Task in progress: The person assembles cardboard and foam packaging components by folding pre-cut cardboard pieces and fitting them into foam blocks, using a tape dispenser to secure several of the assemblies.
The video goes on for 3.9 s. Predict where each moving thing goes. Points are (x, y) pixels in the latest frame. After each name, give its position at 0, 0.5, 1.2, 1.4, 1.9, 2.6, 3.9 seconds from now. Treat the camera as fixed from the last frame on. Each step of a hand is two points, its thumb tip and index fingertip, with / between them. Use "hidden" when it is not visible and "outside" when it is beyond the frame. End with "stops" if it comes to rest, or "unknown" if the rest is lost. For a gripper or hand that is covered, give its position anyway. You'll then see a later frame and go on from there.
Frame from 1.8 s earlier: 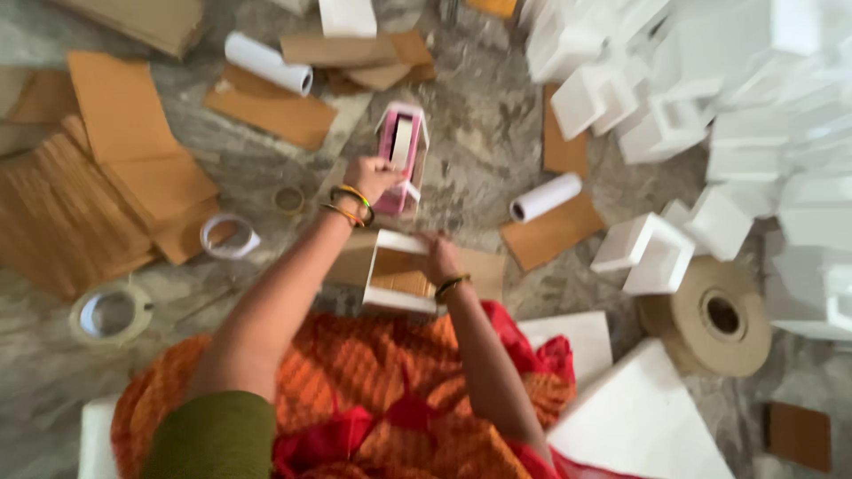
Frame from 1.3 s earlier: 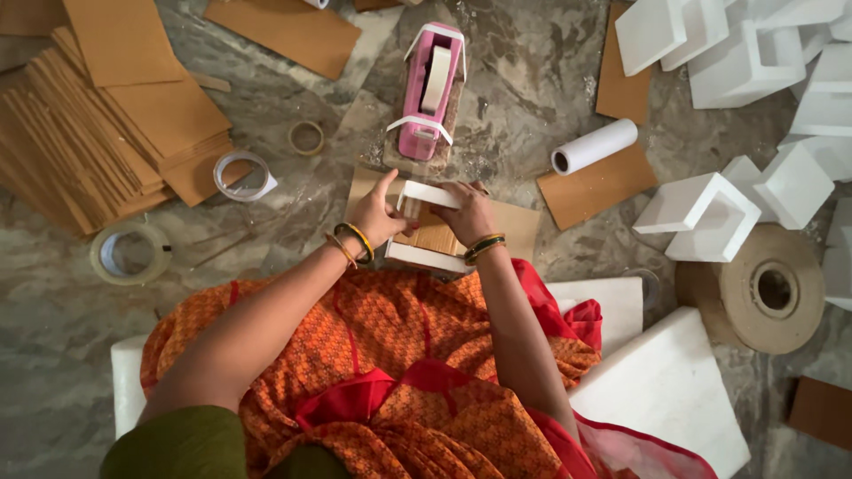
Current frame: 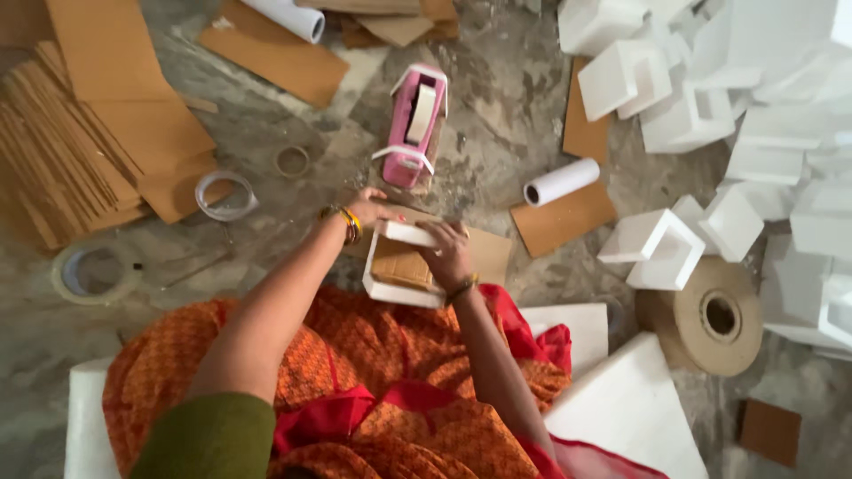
cardboard-lined U-shaped foam block: (406, 263) (402, 244) (410, 246) (407, 240) (436, 240) (399, 261) (407, 235)
left hand: (400, 211)/(389, 198) (390, 236)/(382, 199) (396, 228)/(387, 181) (385, 217)/(389, 186) (401, 228)/(402, 198) (386, 232)/(363, 209) (387, 212)/(393, 195)
right hand: (412, 242)/(419, 219) (427, 264)/(441, 254) (427, 284)/(437, 276) (425, 280)/(436, 260) (486, 251)/(479, 229) (428, 282)/(447, 251) (432, 167)/(432, 170)

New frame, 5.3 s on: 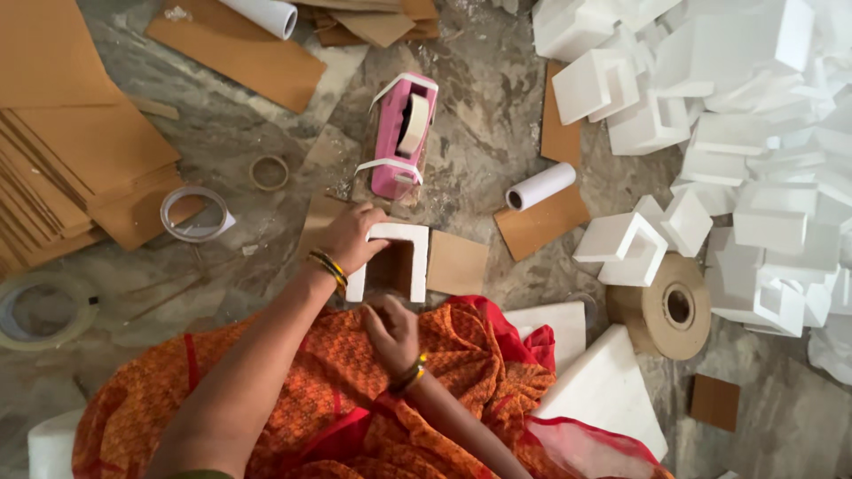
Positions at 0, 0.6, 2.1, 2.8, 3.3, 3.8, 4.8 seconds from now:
cardboard-lined U-shaped foam block: (391, 262) (395, 267) outside hidden hidden hidden hidden
white U-shaped foam block: (595, 85) (595, 85) (595, 85) (595, 85) (597, 91) (567, 121) (461, 240)
left hand: (386, 243)/(386, 219) (385, 247)/(385, 228) (427, 242)/(422, 217) (397, 269)/(386, 273) (379, 261)/(364, 266) (385, 257)/(371, 264) (429, 221)/(413, 171)
right hand: (375, 299)/(372, 297) (391, 214)/(392, 205) (719, 366)/(713, 360) (572, 162)/(579, 156) (570, 112)/(619, 93) (557, 139)/(581, 121) (481, 256)/(528, 200)

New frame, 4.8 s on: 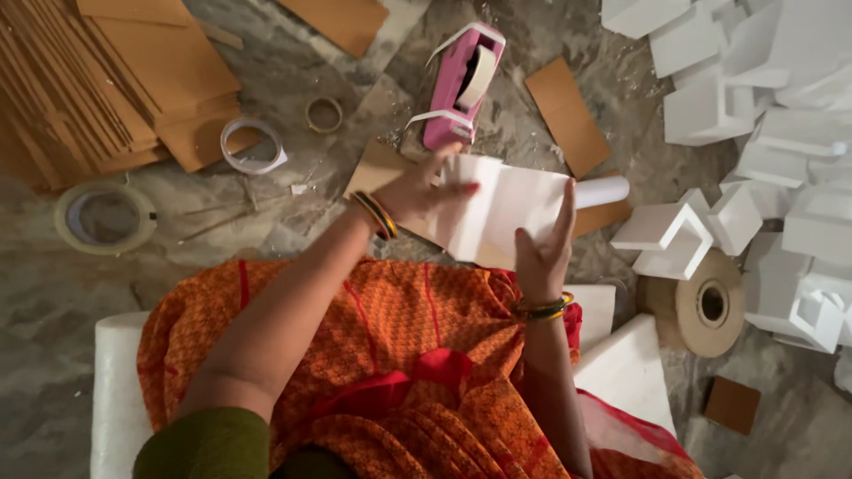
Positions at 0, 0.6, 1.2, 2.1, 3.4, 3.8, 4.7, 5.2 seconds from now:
white U-shaped foam block: (503, 213) (472, 224) (468, 216) (467, 212) (474, 213) (476, 216) (460, 229) (447, 236)
long tan cardboard strip: (413, 206) (408, 205) (411, 207) (476, 227) (462, 256) hidden hidden hidden
brown creased cardboard strip: (599, 218) (599, 218) (599, 218) (599, 218) (599, 218) (599, 218) (544, 231) (489, 244)
left hand: (472, 190)/(460, 140) (368, 177)/(358, 148) (393, 190)/(386, 180) (439, 215)/(426, 193) (439, 272)/(447, 175) (436, 268)/(466, 181) (412, 268)/(464, 197) (419, 255)/(462, 192)
right hand: (516, 234)/(575, 182) (490, 242)/(525, 206) (481, 238)/(519, 202) (527, 243)/(539, 240) (522, 239)/(518, 231) (569, 218)/(570, 234) (573, 234)/(577, 227) (518, 228)/(524, 203)

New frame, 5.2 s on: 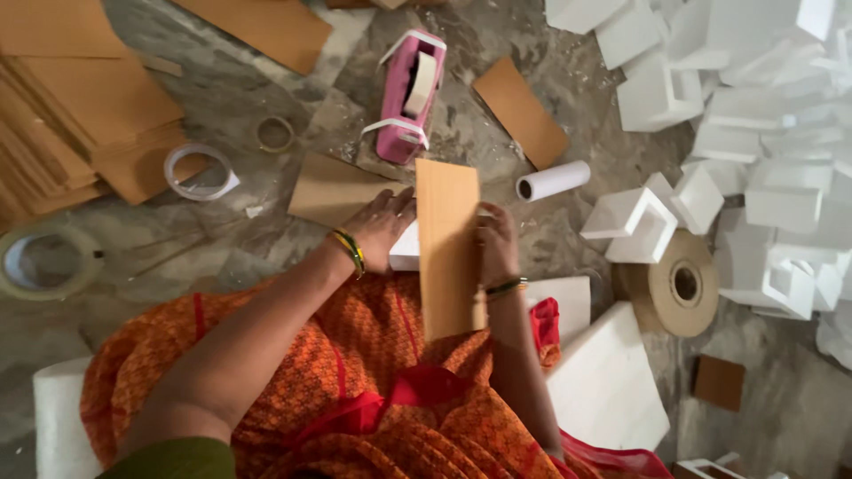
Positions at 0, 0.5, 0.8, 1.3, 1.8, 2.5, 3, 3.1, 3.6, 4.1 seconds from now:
white U-shaped foam block: (406, 246) (393, 238) (391, 235) (387, 250) (423, 237) (424, 228) (426, 227) (423, 232) (422, 233) (390, 216)
brown creased cardboard strip: (450, 249) (434, 245) (433, 239) (430, 239) (427, 236) (423, 229) (427, 226) (424, 230) (423, 233) (394, 221)
left hand: (384, 267)/(419, 200) (391, 266)/(422, 199) (395, 261)/(421, 203) (387, 270)/(410, 213) (404, 267)/(424, 203) (390, 273)/(421, 193) (393, 276)/(422, 194) (393, 274)/(423, 194) (388, 270)/(420, 193) (367, 250)/(388, 170)
right hand: (480, 229)/(483, 203) (446, 218)/(466, 200) (431, 321)/(431, 241) (441, 291)/(422, 247) (425, 272)/(407, 252) (444, 267)/(437, 242) (478, 239)/(460, 230) (471, 236)/(449, 223) (433, 226)/(449, 188) (407, 199)/(409, 175)

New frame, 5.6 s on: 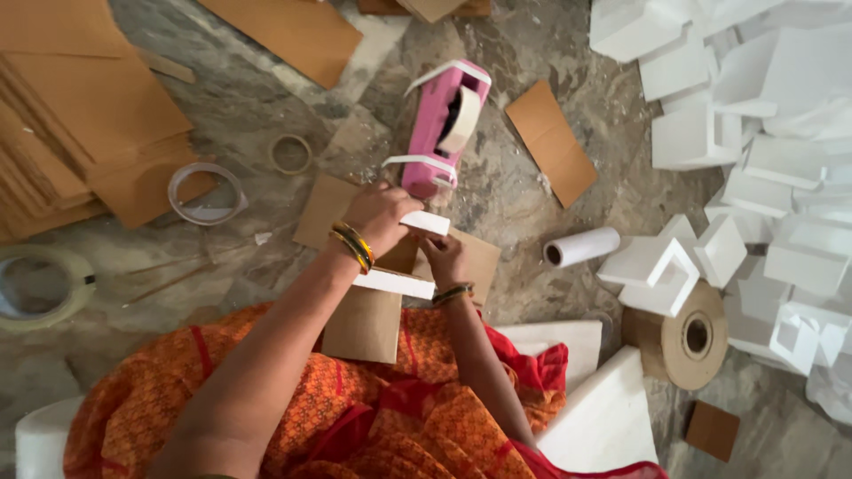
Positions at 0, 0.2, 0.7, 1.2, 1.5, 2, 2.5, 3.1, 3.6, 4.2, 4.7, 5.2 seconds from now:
white U-shaped foam block: (403, 253) (404, 251) (404, 254) (399, 254) (399, 260) (399, 254) (401, 256) (426, 237) (428, 242) (427, 250) (425, 247) (430, 254)
long tan cardboard strip: (363, 321) (363, 320) (357, 326) (360, 321) (357, 329) (360, 320) (363, 320) (410, 310) (413, 315) (406, 322) (399, 320) (406, 329)
brown creased cardboard strip: (399, 255) (400, 253) (402, 254) (402, 260) (401, 264) (403, 259) (410, 261) (421, 241) (424, 243) (424, 255) stops
left hand: (407, 222)/(419, 206) (409, 218)/(419, 209) (408, 218)/(417, 211) (417, 238)/(422, 209) (413, 232)/(421, 211) (427, 239)/(424, 211) (426, 238)/(432, 212) (400, 213)/(408, 201) (434, 157)/(418, 157) (426, 233)/(409, 197) (407, 231)/(395, 175) (437, 189)/(419, 184)
right hand: (420, 235)/(422, 234) (420, 236)/(440, 215) (419, 235)/(433, 220) (424, 242)/(430, 222) (445, 186)/(436, 182) (436, 195)/(429, 194) (429, 230)/(429, 211) (442, 227)/(451, 196) (437, 226)/(440, 202) (437, 231)/(444, 210) stops

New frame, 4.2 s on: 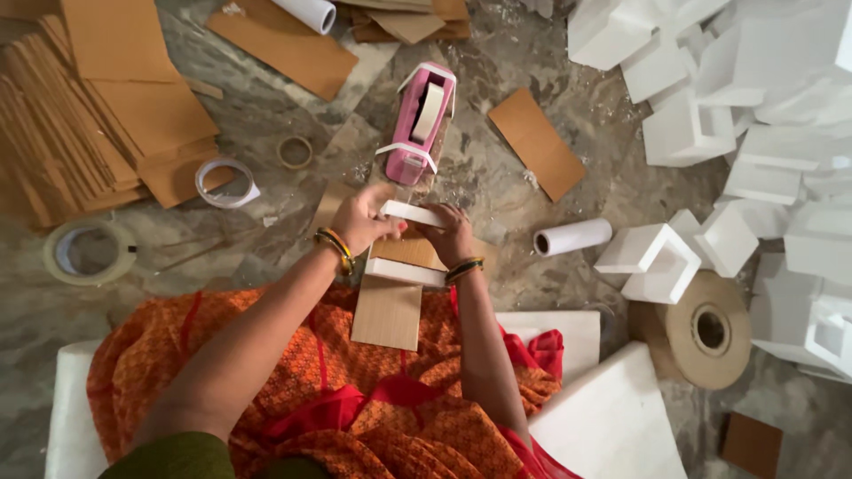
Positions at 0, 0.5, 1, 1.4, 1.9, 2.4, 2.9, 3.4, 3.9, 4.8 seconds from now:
white U-shaped foam block: (407, 243) (407, 243) (410, 247) (409, 249) (406, 268) (404, 229) (448, 248) (433, 270) (394, 250) (397, 245)
long tan cardboard strip: (387, 311) (382, 311) (386, 317) (383, 321) (381, 334) (422, 241) (462, 148) (451, 227) (409, 212) (409, 207)
brown creased cardboard strip: (405, 249) (405, 248) (406, 249) (405, 250) (400, 272) (404, 218) (446, 271) (420, 281) (397, 252) (398, 250)
left hand: (402, 224)/(390, 195) (392, 230)/(380, 179) (415, 188)/(401, 186) (406, 201)/(393, 197) (393, 205)/(388, 201) (377, 216)/(384, 199) (366, 181)/(353, 116) (414, 241)/(426, 206) (386, 246)/(405, 185) (396, 226)/(406, 202)
right hand: (417, 227)/(423, 208) (419, 226)/(424, 205) (418, 230)/(423, 210) (415, 233)/(423, 211) (420, 258)/(429, 236) (430, 258)/(463, 218) (480, 242)/(483, 223) (454, 245)/(482, 205) (408, 233)/(413, 211) (436, 170)/(434, 169)

